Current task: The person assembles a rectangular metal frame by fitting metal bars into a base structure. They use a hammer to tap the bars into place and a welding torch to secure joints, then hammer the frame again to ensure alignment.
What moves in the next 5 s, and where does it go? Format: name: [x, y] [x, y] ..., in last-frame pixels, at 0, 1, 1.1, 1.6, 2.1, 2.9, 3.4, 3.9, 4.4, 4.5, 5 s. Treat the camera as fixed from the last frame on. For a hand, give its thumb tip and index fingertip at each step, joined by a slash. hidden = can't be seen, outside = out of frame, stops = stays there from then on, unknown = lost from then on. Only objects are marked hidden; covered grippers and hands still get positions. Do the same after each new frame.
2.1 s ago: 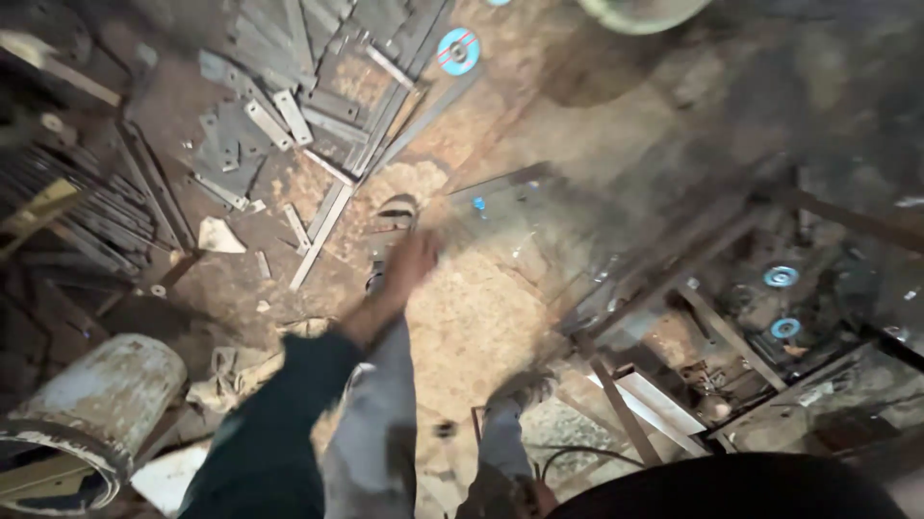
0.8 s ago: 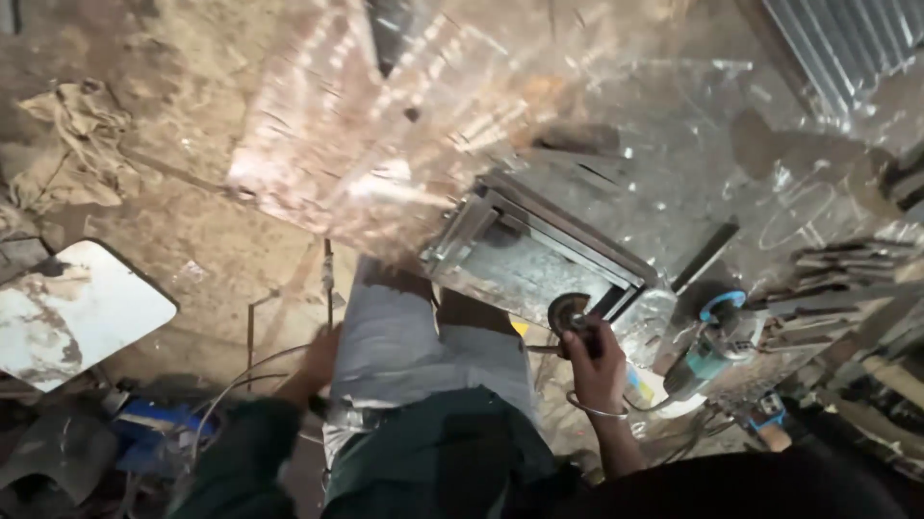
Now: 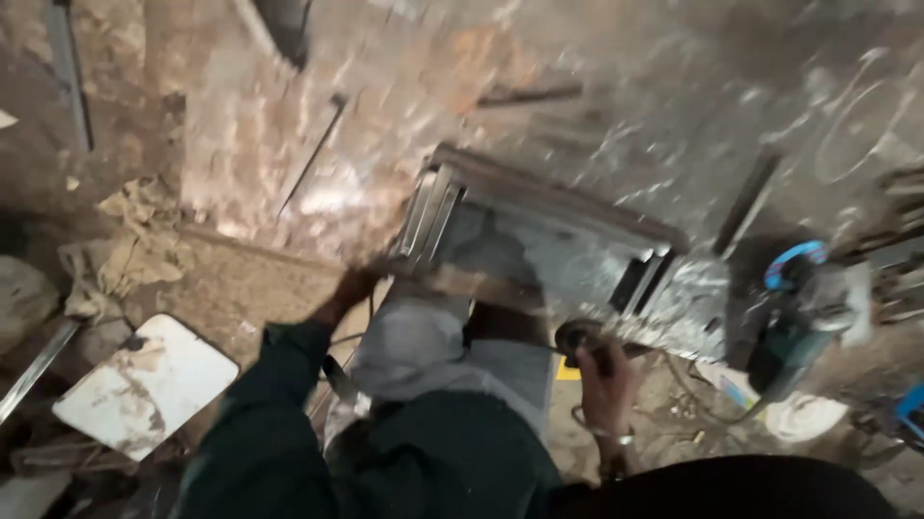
worn cutting disc: [577, 340] [410, 305] [407, 299] [410, 288] [412, 301] [414, 324] stops
left hand: [384, 272]/[391, 265] [382, 331]/[367, 306] [378, 323]/[367, 306] [368, 320]/[365, 311] [370, 356]/[358, 348] [613, 316]/[630, 272] [616, 318]/[628, 286] [626, 318]/[648, 292] [643, 287]/[653, 295] [642, 288]/[650, 297] [634, 287]/[651, 289]
right hand: [582, 350]/[587, 345] [415, 304]/[429, 281] [411, 297]/[426, 273] [407, 295]/[418, 263] [421, 330]/[475, 302] [658, 348]/[682, 330] [640, 331]/[658, 308] [510, 276]/[502, 246] [467, 295]/[450, 236] [467, 291]/[449, 233] [502, 256]/[516, 244]

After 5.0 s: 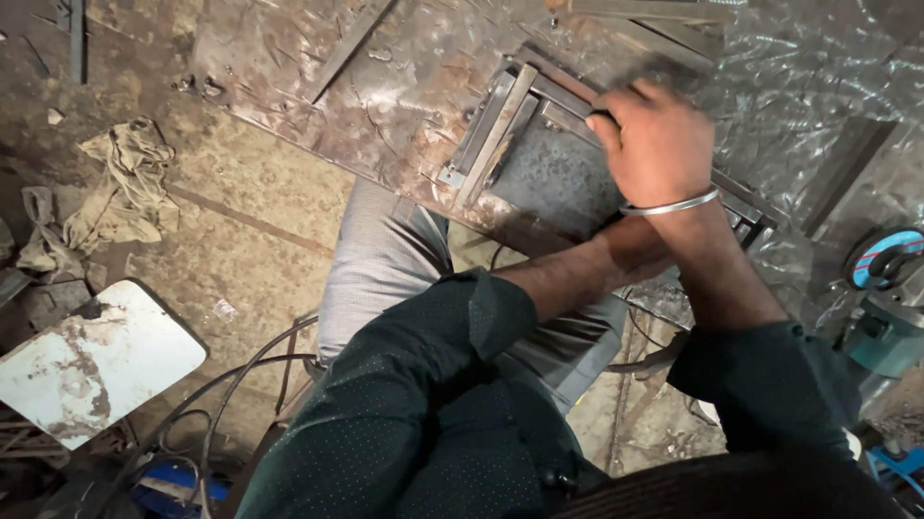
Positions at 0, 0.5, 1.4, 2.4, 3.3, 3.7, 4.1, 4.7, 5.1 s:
left hand: [691, 216]/[709, 219] [704, 211]/[720, 207] [645, 226]/[659, 204] [677, 226]/[700, 201] [668, 219]/[683, 174] [677, 211]/[693, 184] [689, 212]/[699, 209] [666, 228]/[702, 185] [696, 225]/[727, 191]
right hand: [586, 125]/[603, 111] [592, 116]/[613, 105] [582, 105]/[603, 90] [540, 94]/[558, 78] [547, 97]/[549, 67] [541, 135]/[537, 79] [544, 138]/[540, 87] [557, 130]/[553, 76] [566, 117]/[551, 62]

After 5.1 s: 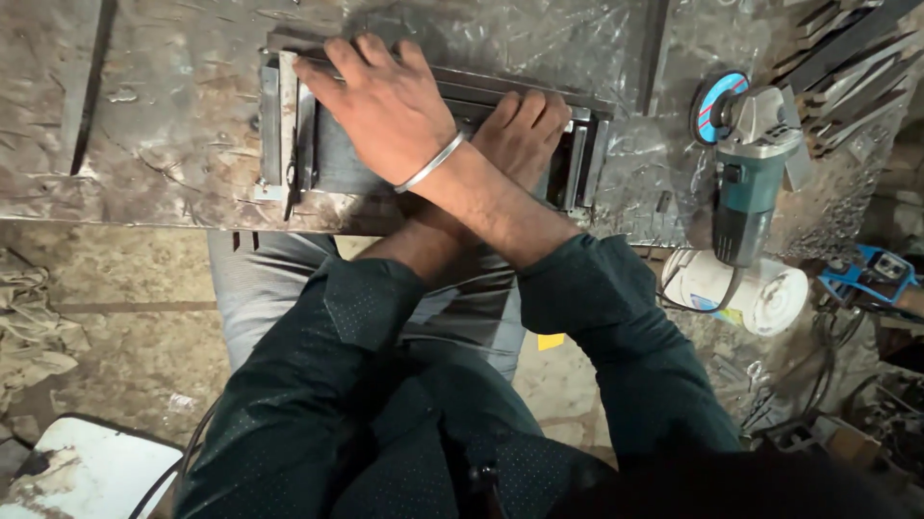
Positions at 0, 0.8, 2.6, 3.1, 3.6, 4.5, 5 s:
black welding torch: hidden hidden hidden hidden hidden [583, 283] [606, 314]
left hand: [540, 151]/[553, 107] [546, 147]/[560, 105] [553, 186]/[571, 150] [549, 151]/[568, 105] [557, 140]/[578, 99] [515, 204]/[542, 169] [528, 195]/[551, 158]
right hand: [353, 100]/[301, 53] [345, 160]/[292, 82] unknown

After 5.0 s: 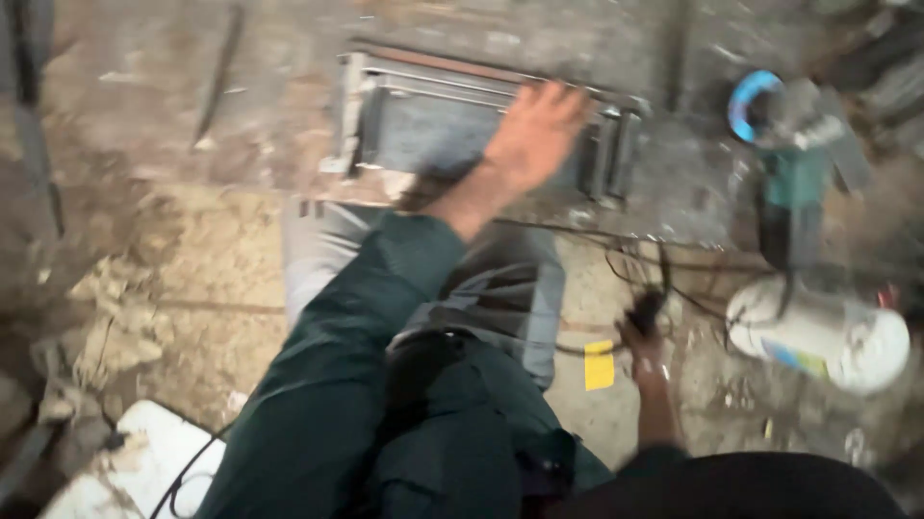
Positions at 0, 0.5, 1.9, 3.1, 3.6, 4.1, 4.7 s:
black welding torch: [648, 306] [775, 286] [486, 152] [479, 147] [484, 144] [485, 149] [478, 146]
left hand: [573, 138]/[595, 105] [597, 142]/[617, 109] [595, 157]/[588, 147] [589, 137]/[595, 138] [571, 128]/[570, 134] [595, 151]/[600, 128] [565, 106]/[570, 117]
right hand: [623, 326]/[628, 317] [773, 321]/[715, 322] [490, 163]/[512, 189] [486, 160]/[499, 179] [495, 157]/[507, 180] [496, 165]/[513, 186] [489, 162]/[501, 179]

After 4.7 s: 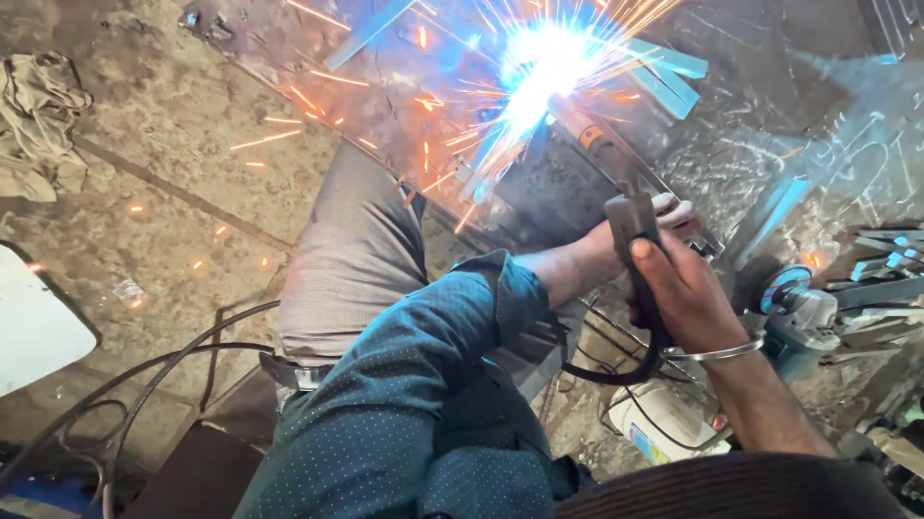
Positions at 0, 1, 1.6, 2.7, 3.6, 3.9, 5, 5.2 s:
black welding torch: [631, 221] [796, 369] [693, 390] [605, 403] [610, 351] [608, 396] stops
short square steel bar: hidden hidden hidden hidden hidden hidden [672, 307] [674, 333]
left hand: [660, 194]/[661, 207] [647, 244]/[672, 229] [688, 217]/[694, 204] [660, 196]/[670, 176] [653, 253]/[669, 234] [619, 233]/[635, 210] [638, 327]/[619, 313] [641, 363]/[629, 346]
right hand: [640, 243]/[621, 252] [773, 382]/[731, 351] [682, 399]/[658, 373] [600, 410]/[583, 409] [593, 347]/[588, 351] [673, 342]/[687, 340] [702, 320]/[715, 304] [721, 344]/[721, 319]

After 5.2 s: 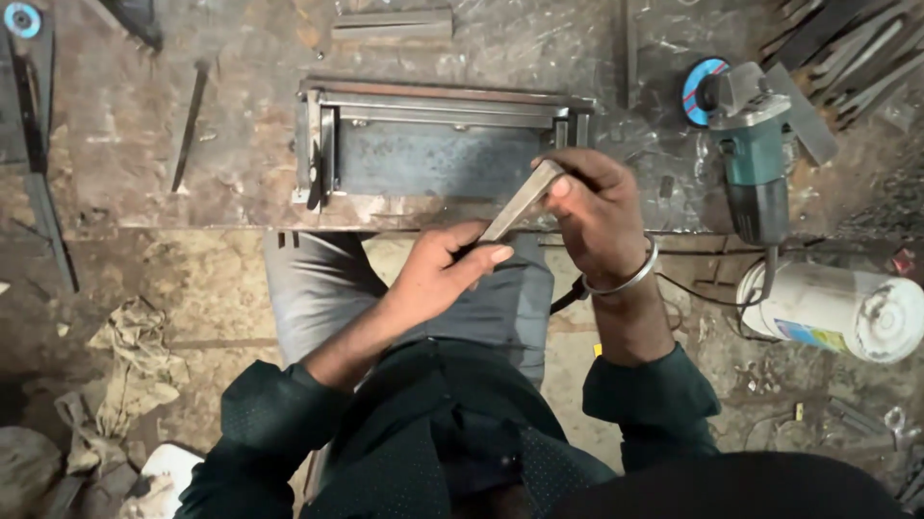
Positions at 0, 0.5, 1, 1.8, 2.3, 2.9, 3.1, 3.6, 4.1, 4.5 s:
short square steel bar: [517, 206] [514, 206] [528, 199] [556, 228] [581, 208] [589, 146] [589, 146] [586, 145] stops
left hand: [504, 252]/[506, 244] [487, 258]/[498, 240] [513, 243]/[501, 231] [520, 268]/[504, 251] [579, 248]/[565, 237] [475, 129]/[467, 110] [469, 141]/[463, 118] stops
right hand: [558, 184]/[546, 162] [546, 194]/[534, 158] [552, 200]/[545, 183] [570, 231]/[562, 205] [574, 218]/[584, 216] [579, 143]/[603, 137] [577, 142]/[598, 133] [577, 135]/[596, 106] [577, 136]/[594, 119] [576, 127]/[593, 96]

